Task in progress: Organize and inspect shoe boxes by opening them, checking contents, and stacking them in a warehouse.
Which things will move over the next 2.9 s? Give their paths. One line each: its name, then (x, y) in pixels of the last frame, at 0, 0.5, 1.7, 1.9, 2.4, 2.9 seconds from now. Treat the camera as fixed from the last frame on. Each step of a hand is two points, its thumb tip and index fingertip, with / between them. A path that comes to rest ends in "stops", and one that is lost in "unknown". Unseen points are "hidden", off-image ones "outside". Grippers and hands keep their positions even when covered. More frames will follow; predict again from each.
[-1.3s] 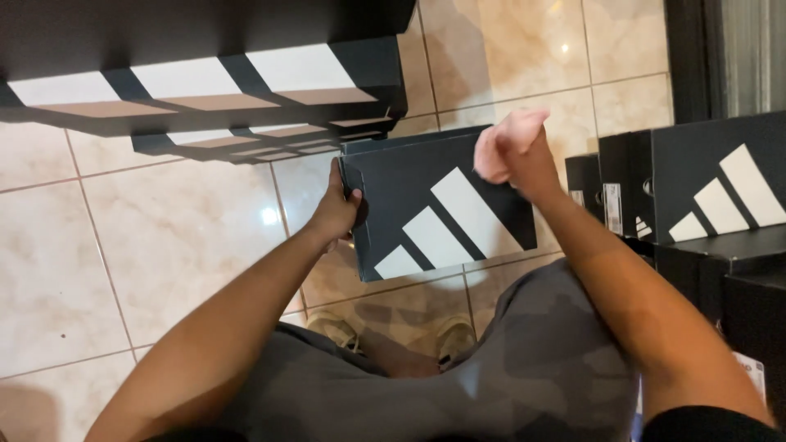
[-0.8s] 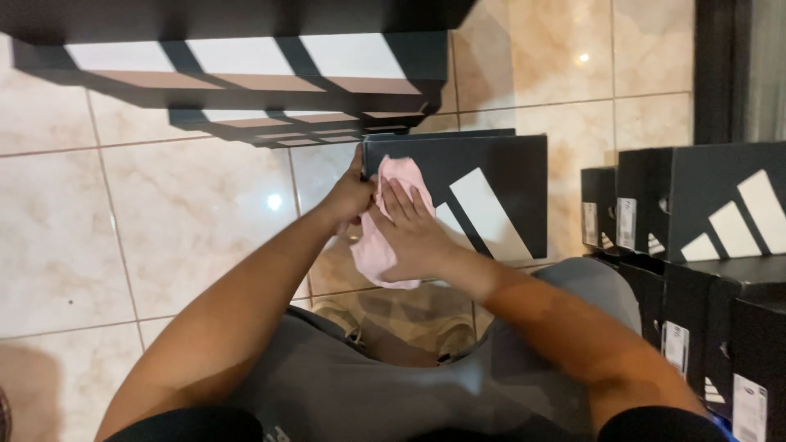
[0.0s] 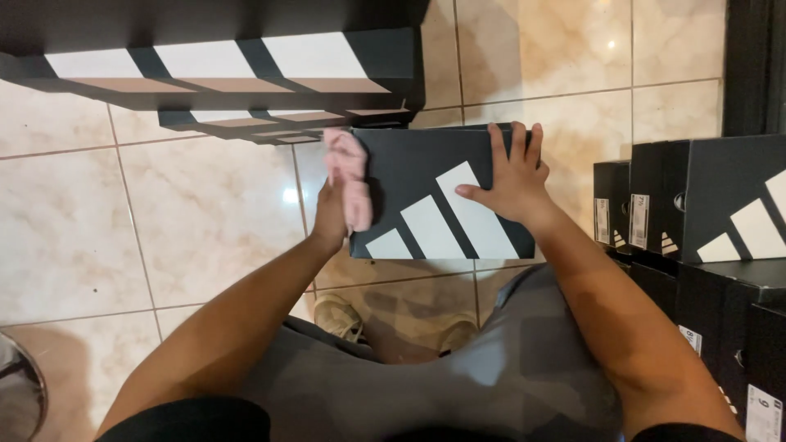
pink cloth: (349, 176) (344, 237) (431, 314) (369, 244) (359, 232) (291, 169)
black shoe box with white stripes: (442, 193) (442, 196) (434, 204) (441, 207) (456, 214) (440, 190)
left hand: (342, 179)/(350, 170) (326, 230)/(349, 232) (438, 288)/(430, 279) (375, 223)/(347, 209) (392, 209)/(374, 190) (316, 207)/(325, 205)
right hand: (457, 189)/(494, 125) (454, 188)/(490, 128) (454, 198)/(479, 136) (459, 201)/(482, 135) (519, 182)/(531, 152) (524, 155)/(535, 125)

